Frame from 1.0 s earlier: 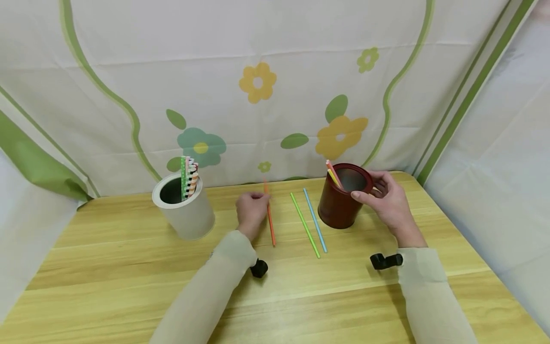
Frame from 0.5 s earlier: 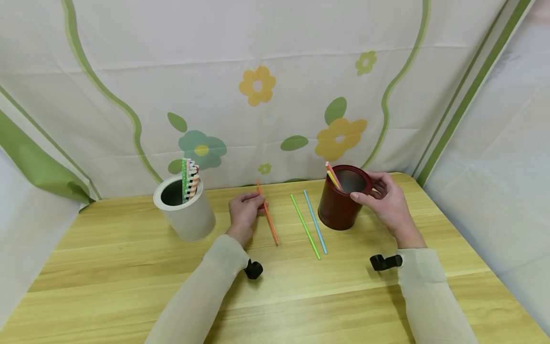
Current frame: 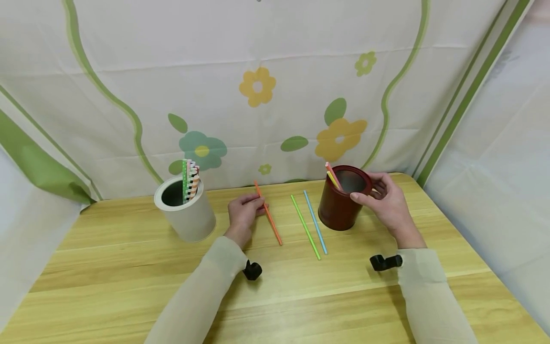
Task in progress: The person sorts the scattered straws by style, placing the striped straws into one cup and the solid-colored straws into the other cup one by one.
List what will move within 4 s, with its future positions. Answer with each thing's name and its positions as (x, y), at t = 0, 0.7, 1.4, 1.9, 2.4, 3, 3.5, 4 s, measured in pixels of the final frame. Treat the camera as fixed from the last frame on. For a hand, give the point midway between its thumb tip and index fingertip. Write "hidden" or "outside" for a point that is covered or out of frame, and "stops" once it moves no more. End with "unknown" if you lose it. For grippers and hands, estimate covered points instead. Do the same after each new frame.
orange straw: (268, 214) (269, 205) (281, 181) (293, 169) (305, 160) (313, 160) (320, 167) (327, 176)
left hand: (262, 198) (259, 188) (280, 171) (288, 157) (298, 148) (306, 148) (315, 159) (328, 177)

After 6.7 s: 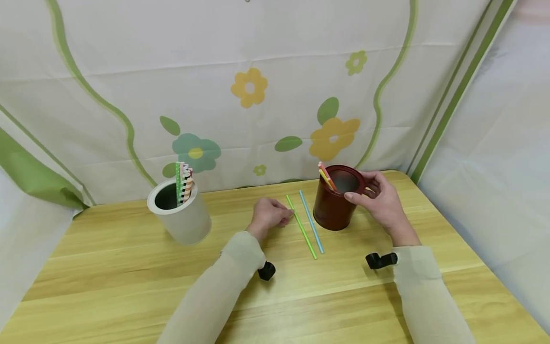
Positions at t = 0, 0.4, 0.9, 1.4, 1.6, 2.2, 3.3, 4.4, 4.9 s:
green straw: (302, 226) (301, 227) (294, 230) (290, 231) (290, 230) (288, 226) (283, 219) (273, 177) (284, 159)
left hand: (291, 214) (294, 217) (289, 216) (288, 216) (290, 212) (285, 208) (278, 204) (267, 172) (278, 155)

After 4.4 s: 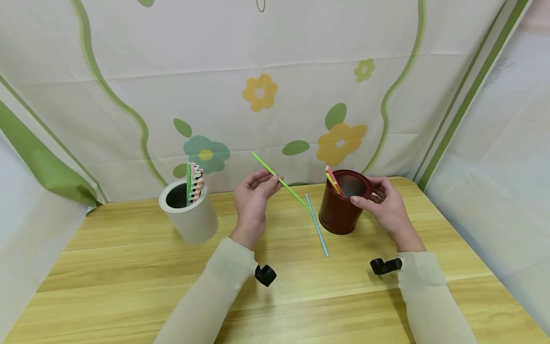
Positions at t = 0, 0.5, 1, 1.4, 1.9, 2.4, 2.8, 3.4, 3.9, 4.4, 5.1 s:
green straw: (280, 180) (292, 162) (309, 165) (318, 172) (327, 179) (333, 183) stops
left hand: (275, 174) (287, 157) (306, 161) (316, 169) (329, 184) (328, 189) (320, 198) (309, 212) (311, 212) (311, 215) (307, 212)

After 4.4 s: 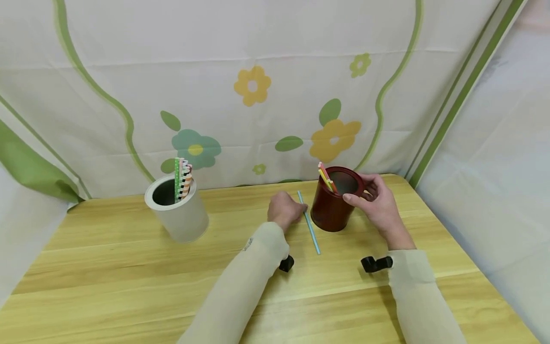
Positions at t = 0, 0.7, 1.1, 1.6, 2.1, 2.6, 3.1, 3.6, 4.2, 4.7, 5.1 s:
light blue straw: (309, 223) (304, 226) (304, 225) (296, 223) (291, 222) (280, 222) (274, 196) (283, 166) (306, 156) (313, 165) (321, 173)
left hand: (304, 212) (300, 210) (297, 206) (293, 204) (287, 206) (272, 201) (270, 179) (283, 153) (302, 140) (311, 155) (322, 171)

